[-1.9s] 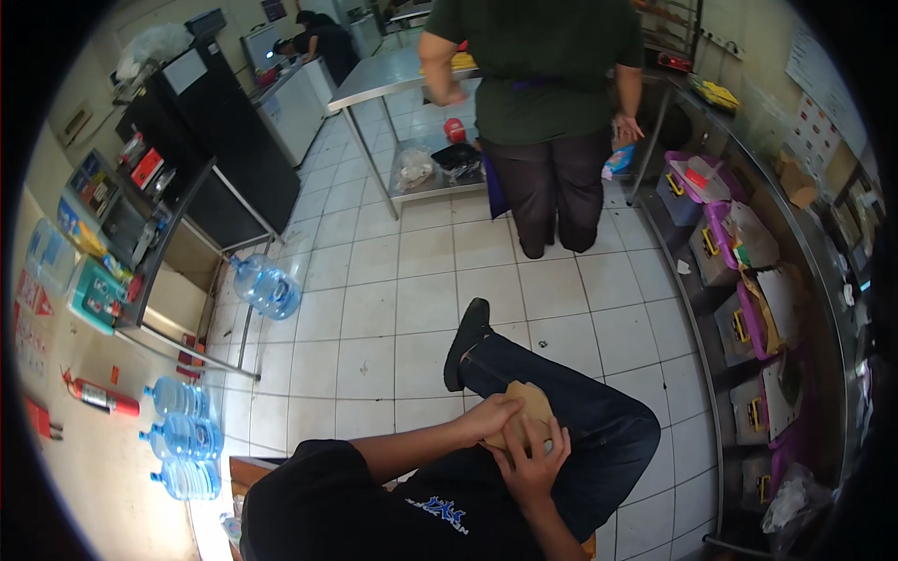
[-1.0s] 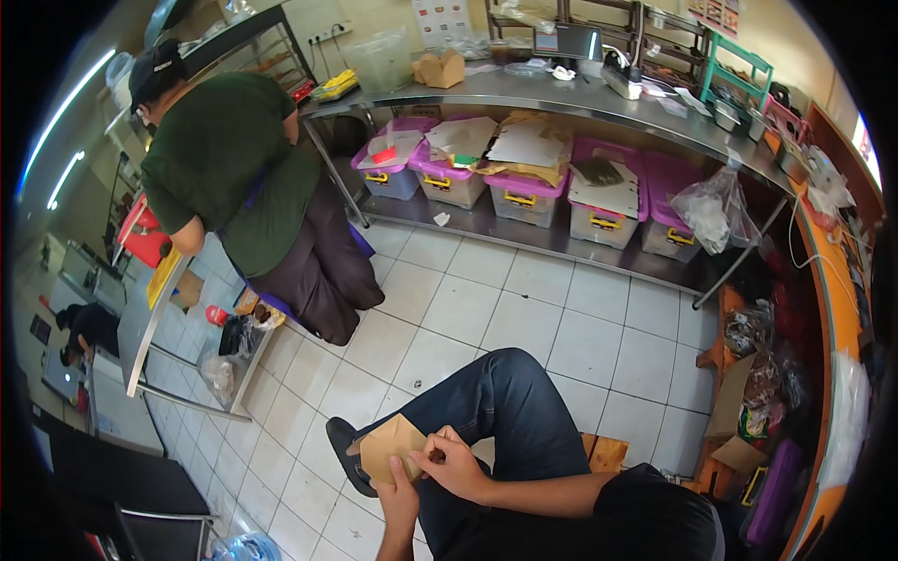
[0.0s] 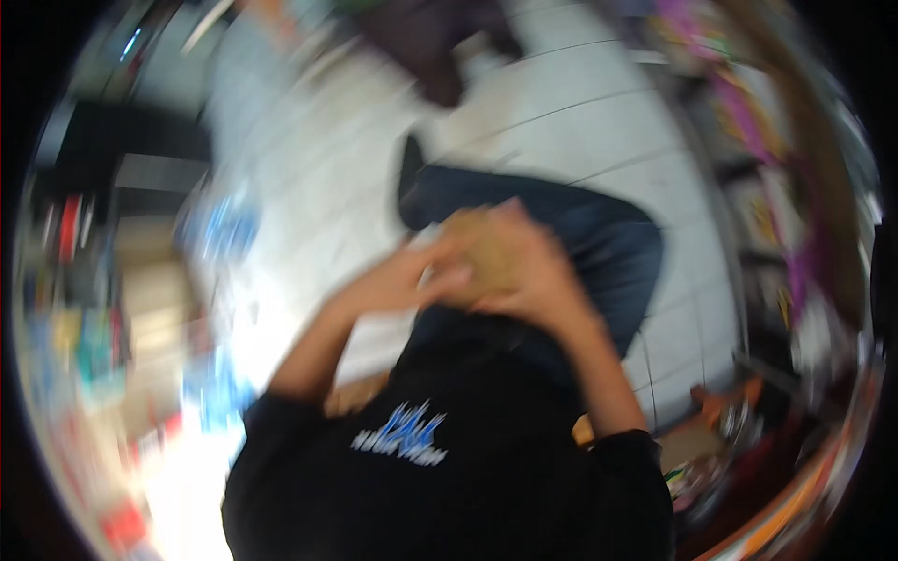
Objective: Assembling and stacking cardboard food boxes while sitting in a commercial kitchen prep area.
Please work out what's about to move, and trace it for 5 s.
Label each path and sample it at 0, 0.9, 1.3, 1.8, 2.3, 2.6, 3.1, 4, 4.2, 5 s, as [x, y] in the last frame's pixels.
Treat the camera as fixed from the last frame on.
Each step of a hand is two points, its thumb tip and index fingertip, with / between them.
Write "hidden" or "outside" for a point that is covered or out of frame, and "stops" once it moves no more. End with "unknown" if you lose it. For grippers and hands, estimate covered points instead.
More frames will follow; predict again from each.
brown cardboard food box: [480, 252] [520, 282] [572, 259] [557, 272] [528, 244] [529, 273] [532, 285] [543, 326] [546, 287] [617, 220]
brown cardboard food box: hidden [360, 371] [478, 282] [486, 293] [510, 305] [521, 325] [527, 329] [534, 350] [547, 317] [610, 251]
left hand: [460, 280]/[468, 246] [334, 349]/[340, 340] [441, 273]/[437, 228] [495, 332]/[472, 258] [511, 326]/[474, 200] [513, 345]/[501, 250] [508, 323]/[499, 251] [525, 289]/[517, 279] [382, 302]/[369, 265] [329, 357]/[323, 345]
right hand: [483, 303]/[501, 210] [526, 333]/[545, 225] [622, 311]/[579, 251] [592, 297]/[572, 267] [528, 271]/[597, 190] [536, 304]/[574, 226] [542, 296]/[552, 253] [551, 361]/[558, 296] [575, 336]/[568, 255] [651, 285]/[640, 238]

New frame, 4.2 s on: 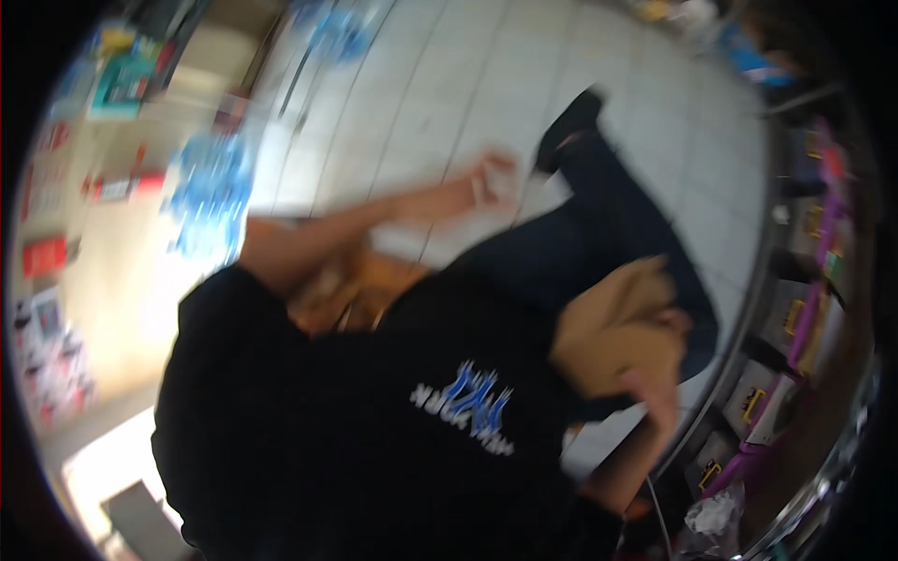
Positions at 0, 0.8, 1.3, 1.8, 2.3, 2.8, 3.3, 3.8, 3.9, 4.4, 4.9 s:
brown cardboard food box: [631, 320] [698, 320] [677, 327] [677, 341] [633, 308] [608, 286] [582, 278] [580, 290] [573, 277] [610, 282] [638, 296]
brown cardboard food box: [612, 341] [674, 334] [643, 329] [650, 342] [614, 312] [594, 297] [573, 289] [573, 299] [564, 290] [602, 295] [628, 304]
brown cardboard food box: hidden [393, 227] [556, 305] [587, 309] [576, 325] [573, 311] [562, 302] [562, 308] [555, 302] [595, 309] [616, 314]
brown cardboard food box: hidden hidden hidden hidden hidden hidden hidden hidden hidden [287, 266] [322, 196]
left hand: [499, 210]/[513, 171] [380, 209]/[383, 195] [595, 283]/[611, 262] [552, 338]/[612, 242] [553, 337]/[606, 247] [585, 300]/[619, 245] [541, 303]/[588, 249] [560, 272]/[585, 237] [548, 236]/[559, 196] [270, 281]/[254, 253] [313, 187]/[306, 178]
right hand: [627, 375]/[658, 312] [684, 385]/[695, 345] [657, 381]/[661, 330] [668, 380]/[667, 338] [624, 339]/[662, 309] [601, 326]/[654, 288] [574, 301]/[634, 259] [564, 318]/[626, 270] [563, 309]/[626, 264] [606, 326]/[657, 274] [628, 344]/[659, 304]

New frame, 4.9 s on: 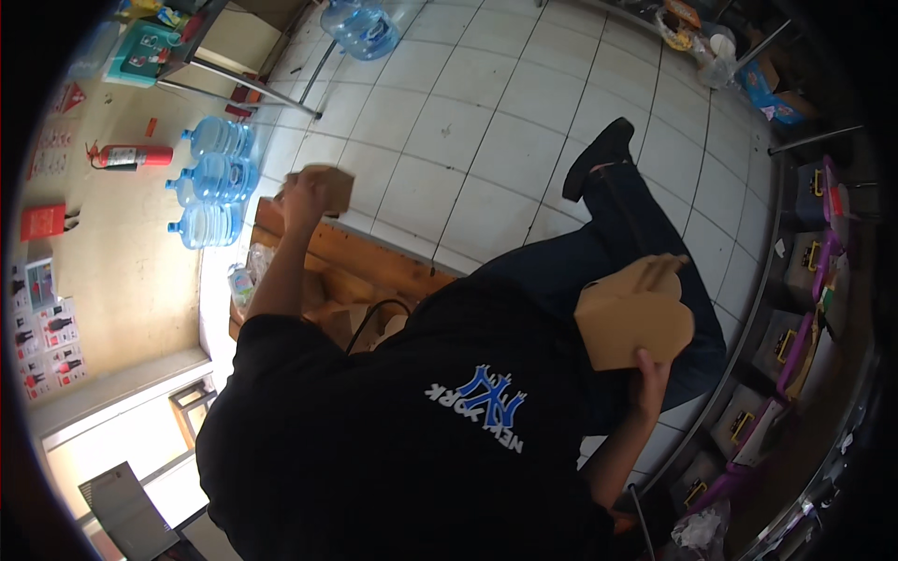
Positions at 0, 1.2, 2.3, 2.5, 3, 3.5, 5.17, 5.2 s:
brown cardboard food box: [648, 306] [716, 394] [630, 295] [618, 304] [616, 290] [611, 294] [718, 333] [720, 344]
brown cardboard food box: [638, 313] [706, 397] [615, 307] [614, 308] [606, 300] [602, 304] [706, 338] [709, 346]
brown cardboard food box: [627, 323] [692, 403] [604, 317] [609, 313] [598, 309] [593, 313] [695, 340] [699, 348]
brown cardboard food box: [327, 191] [607, 359] [585, 332] [604, 320] [585, 323] [582, 326] [679, 344] [685, 352]
brown cardboard food box: hidden hidden hidden hidden hidden hidden [566, 201] [594, 238]
left hand: [319, 181]/[311, 171] [564, 364]/[636, 322] [613, 316]/[658, 242] [570, 337]/[641, 255] [585, 318]/[629, 236] [572, 331]/[625, 252] [534, 239]/[547, 228] [571, 272]/[590, 264]
right hand: [640, 350]/[665, 313] [697, 446]/[714, 399] [599, 336]/[668, 297] [580, 354]/[669, 310] [618, 302]/[688, 277] [613, 327]/[684, 298] [672, 399]/[673, 330] [681, 406]/[686, 334]

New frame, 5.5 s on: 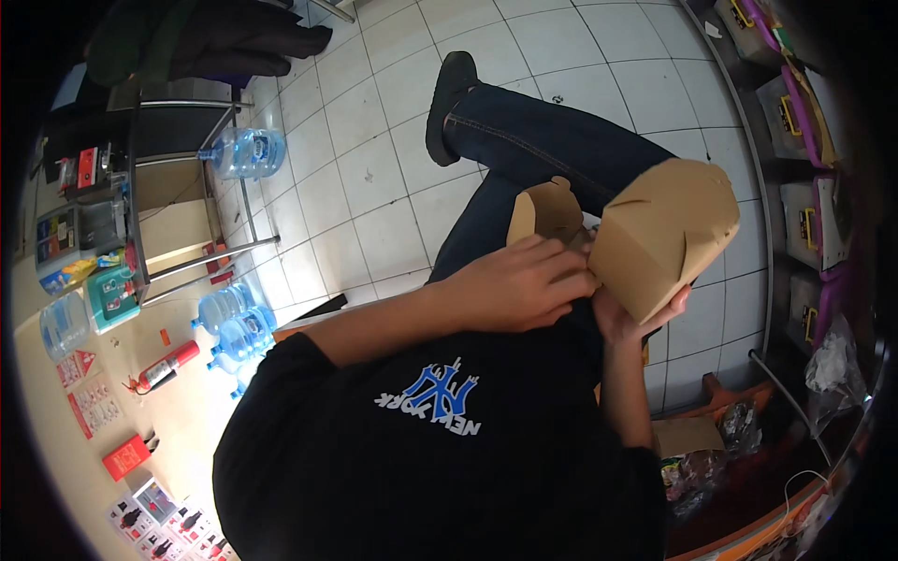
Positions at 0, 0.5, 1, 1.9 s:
brown cardboard food box: [681, 217] [706, 194] [727, 174] [617, 188]
brown cardboard food box: [673, 227] [703, 208] [717, 187] [610, 205]
brown cardboard food box: [666, 237] [700, 221] [708, 199] [600, 227]
brown cardboard food box: [657, 250] [695, 237] [696, 213] [591, 249]
brown cardboard food box: [547, 220] [583, 253] [575, 242] [573, 286]
left hand: [562, 301]/[581, 281] [568, 235]/[588, 225] [565, 281]/[565, 143] [577, 272]/[578, 234]
right hand: [692, 288]/[663, 226] [699, 260]/[657, 182] [700, 263]/[714, 228] [655, 238]/[686, 191]

